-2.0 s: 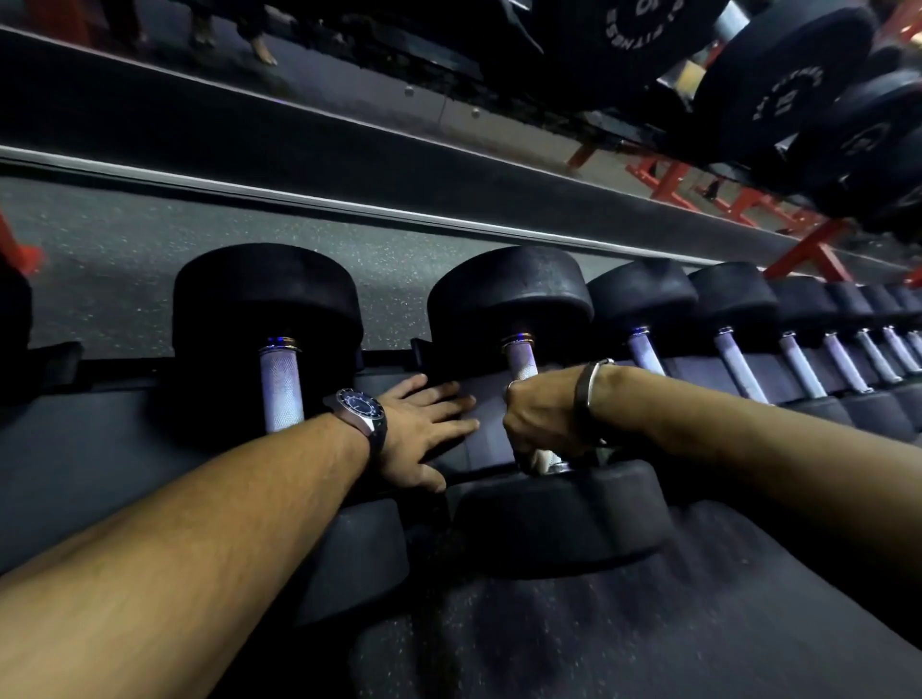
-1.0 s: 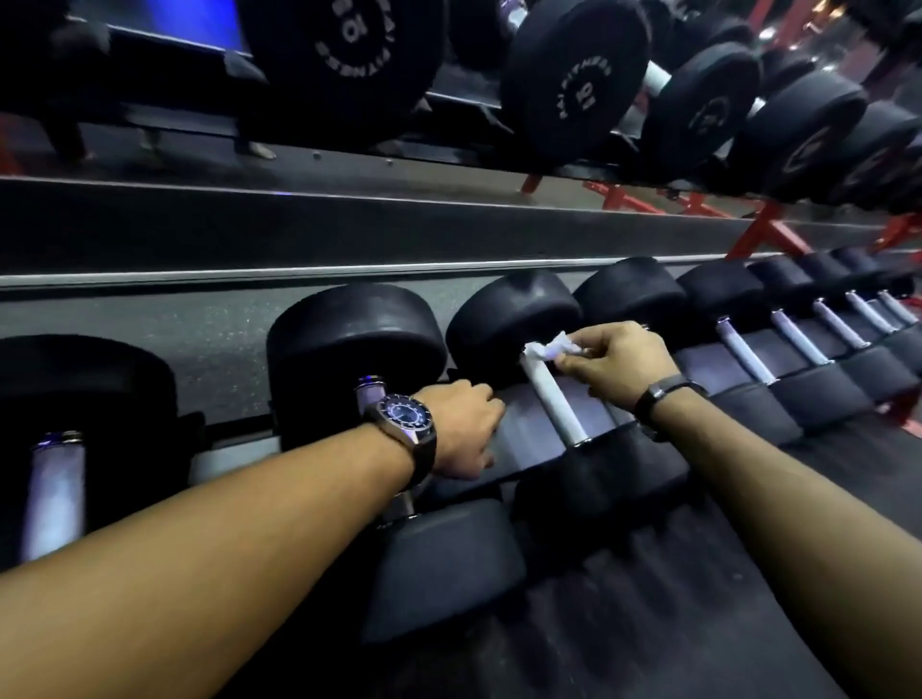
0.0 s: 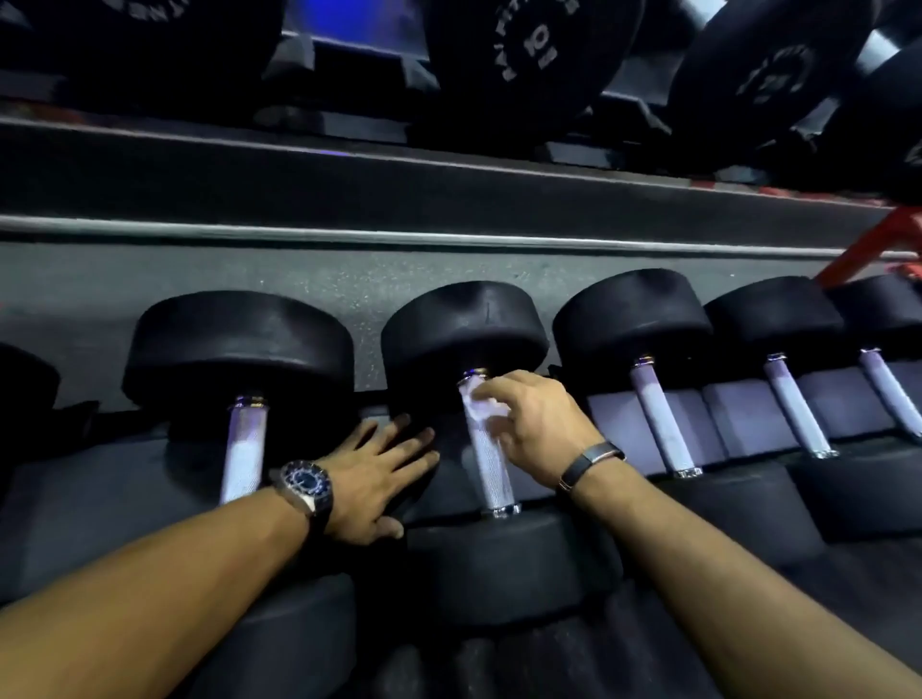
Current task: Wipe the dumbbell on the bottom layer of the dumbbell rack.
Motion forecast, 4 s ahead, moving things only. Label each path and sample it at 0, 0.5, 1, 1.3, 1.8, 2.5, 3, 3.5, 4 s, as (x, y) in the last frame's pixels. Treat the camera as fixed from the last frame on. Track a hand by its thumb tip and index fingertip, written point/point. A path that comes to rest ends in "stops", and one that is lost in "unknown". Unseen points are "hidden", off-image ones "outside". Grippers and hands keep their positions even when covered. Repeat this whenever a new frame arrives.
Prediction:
small white wipe: (483, 399) (474, 391) (476, 416) (472, 426) (483, 459) (486, 495) (478, 424) (503, 413) (496, 397)
right hand: (494, 420)/(477, 401) (483, 405)/(476, 386) (485, 421)/(480, 425) (472, 428)/(470, 427) (487, 447)/(480, 444) (494, 490)/(491, 487) (481, 433)/(476, 419) (500, 423)/(511, 421) (489, 386)/(497, 408)

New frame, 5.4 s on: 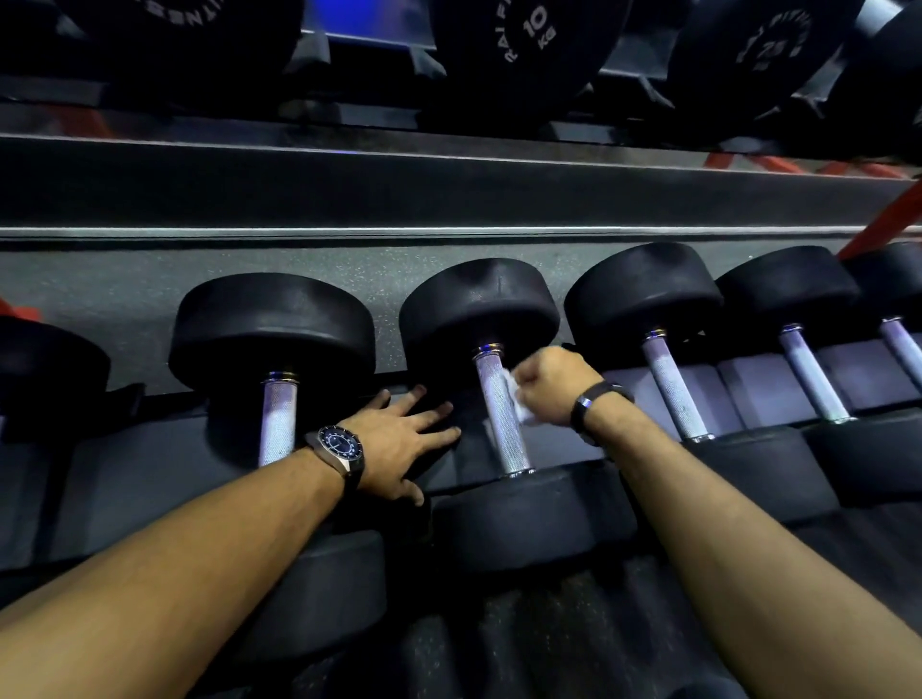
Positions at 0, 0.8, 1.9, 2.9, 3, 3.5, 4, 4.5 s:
small white wipe: (517, 399) (500, 380) (499, 381) (470, 404) (470, 396) (469, 410) (471, 420) (469, 397)
right hand: (527, 397)/(533, 409) (512, 404)/(484, 388) (520, 411)/(484, 395) (488, 399)/(482, 399) (487, 391)/(477, 389) (470, 391)/(484, 396) (480, 423)/(495, 427) (477, 397)/(504, 402)

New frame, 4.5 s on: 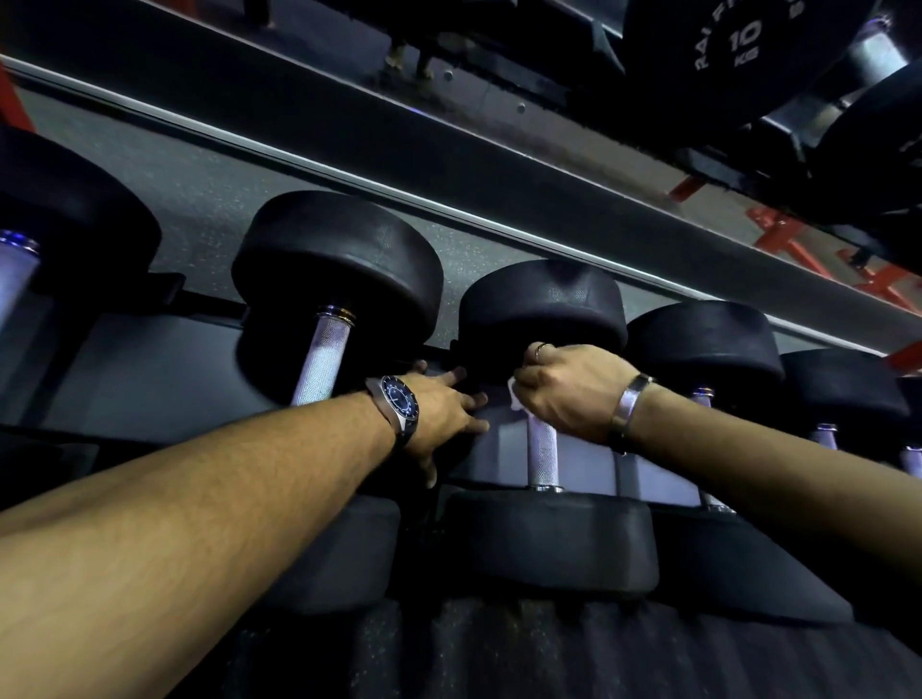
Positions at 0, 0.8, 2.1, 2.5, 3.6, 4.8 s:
small white wipe: (516, 395) (580, 402) (738, 421) (701, 417) (714, 444) (715, 431)
left hand: (425, 481)/(487, 421) (482, 450)/(478, 420) (615, 505)/(647, 446) (626, 494)/(624, 440) (623, 498)/(648, 444) (621, 497)/(645, 445)
right hand: (526, 397)/(548, 411) (606, 426)/(584, 407) (750, 420)/(753, 411) (715, 446)/(708, 442) (713, 435)/(699, 424) (701, 439)/(696, 419)

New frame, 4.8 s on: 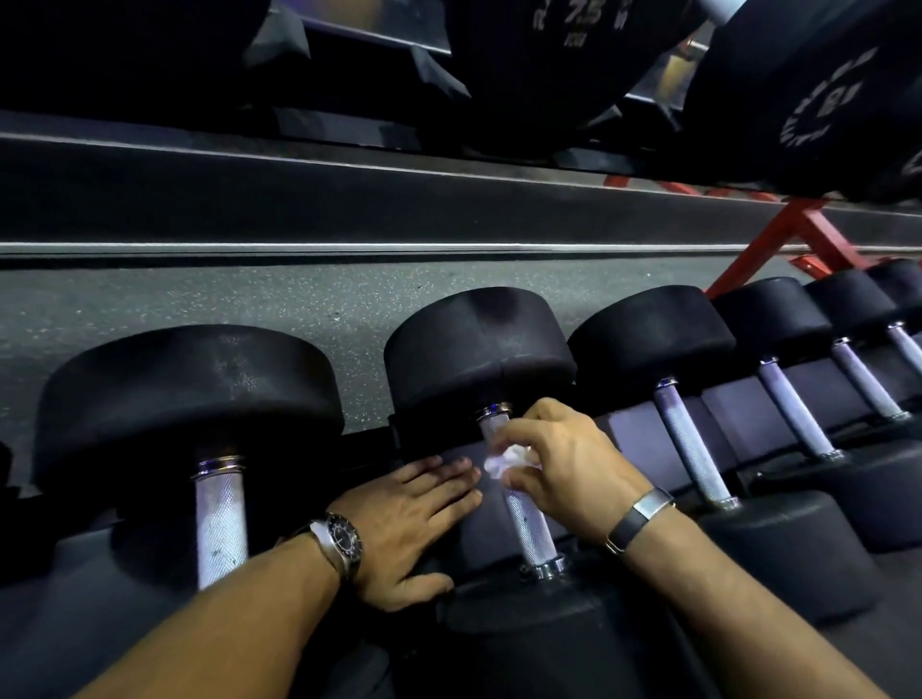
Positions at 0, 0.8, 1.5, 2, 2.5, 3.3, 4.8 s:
small white wipe: (511, 463) (537, 537) (515, 522) (519, 439) (523, 437) (531, 473) (494, 450)
right hand: (497, 481)/(486, 454) (528, 537)/(527, 526) (515, 528)/(508, 515) (514, 436)/(516, 423) (509, 428)/(514, 450) (531, 469)/(525, 483) (515, 474)/(482, 442)

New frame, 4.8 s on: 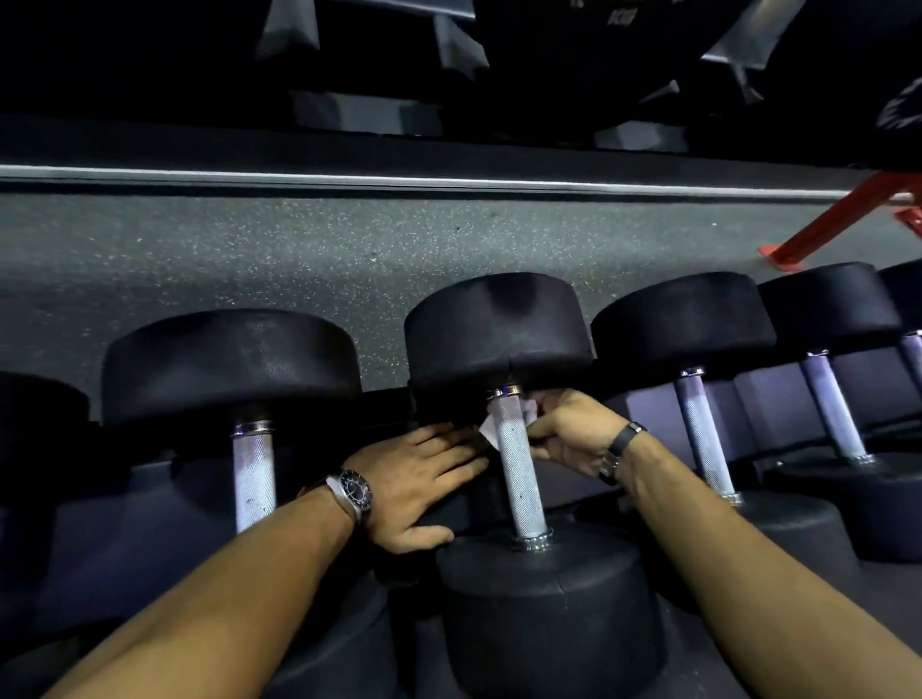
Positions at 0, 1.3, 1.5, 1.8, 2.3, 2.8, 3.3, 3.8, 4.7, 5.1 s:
small white wipe: (504, 424) (528, 433) (519, 454) (512, 504) (507, 471) (503, 440) (498, 408) (515, 434) (552, 493) (677, 475)
left hand: (449, 528)/(477, 452) (452, 528)/(479, 449) (452, 527)/(479, 450) (452, 527)/(479, 450) (451, 527)/(477, 449) (452, 526)/(477, 449) (451, 524)/(475, 446) (453, 525)/(479, 446) (452, 529)/(477, 450) (467, 490)/(468, 468)
right hand: (521, 447)/(493, 415) (526, 449)/(507, 433) (530, 468)/(505, 458) (521, 509)/(498, 501) (510, 450)/(494, 436) (496, 464)/(504, 460) (489, 475)/(498, 463) (510, 522)/(524, 518) (552, 500)/(529, 492) (705, 482)/(675, 465)

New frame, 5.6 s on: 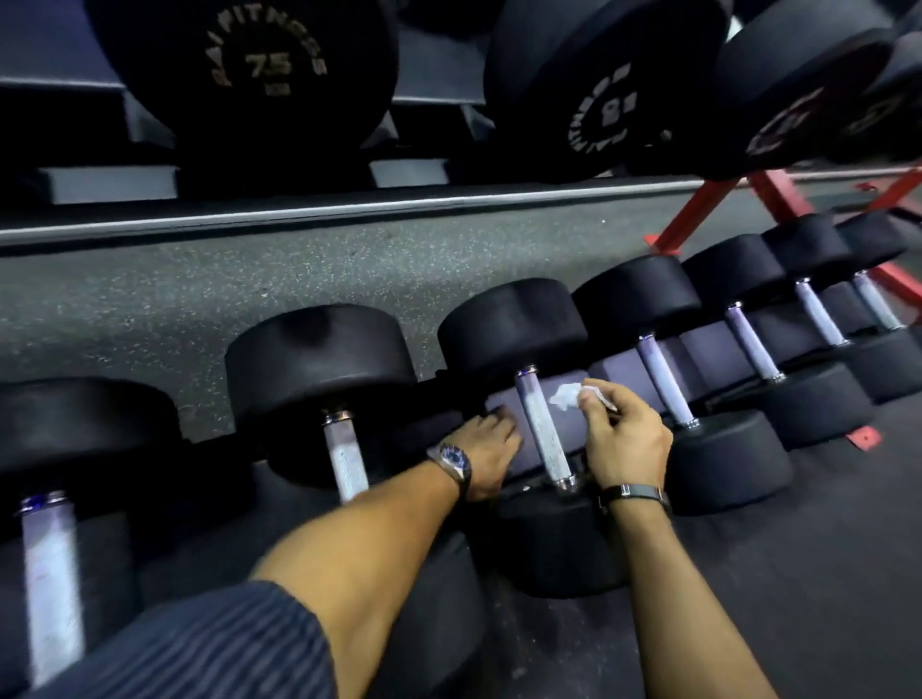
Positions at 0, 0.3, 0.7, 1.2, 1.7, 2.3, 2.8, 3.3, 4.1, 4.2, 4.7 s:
small white wipe: (572, 395) (525, 377) (543, 395) (540, 396) (542, 403) (542, 432) (553, 443) (560, 440) (531, 412) (538, 441) (556, 442)
right hand: (586, 393)/(581, 387) (536, 379)/(533, 388) (539, 384)/(546, 383) (537, 384)/(535, 390) (542, 404)/(533, 404) (543, 418)/(542, 414) (550, 437)/(548, 437) (558, 445)/(562, 449) (526, 415)/(532, 409) (536, 439)/(545, 440) (556, 441)/(562, 441)

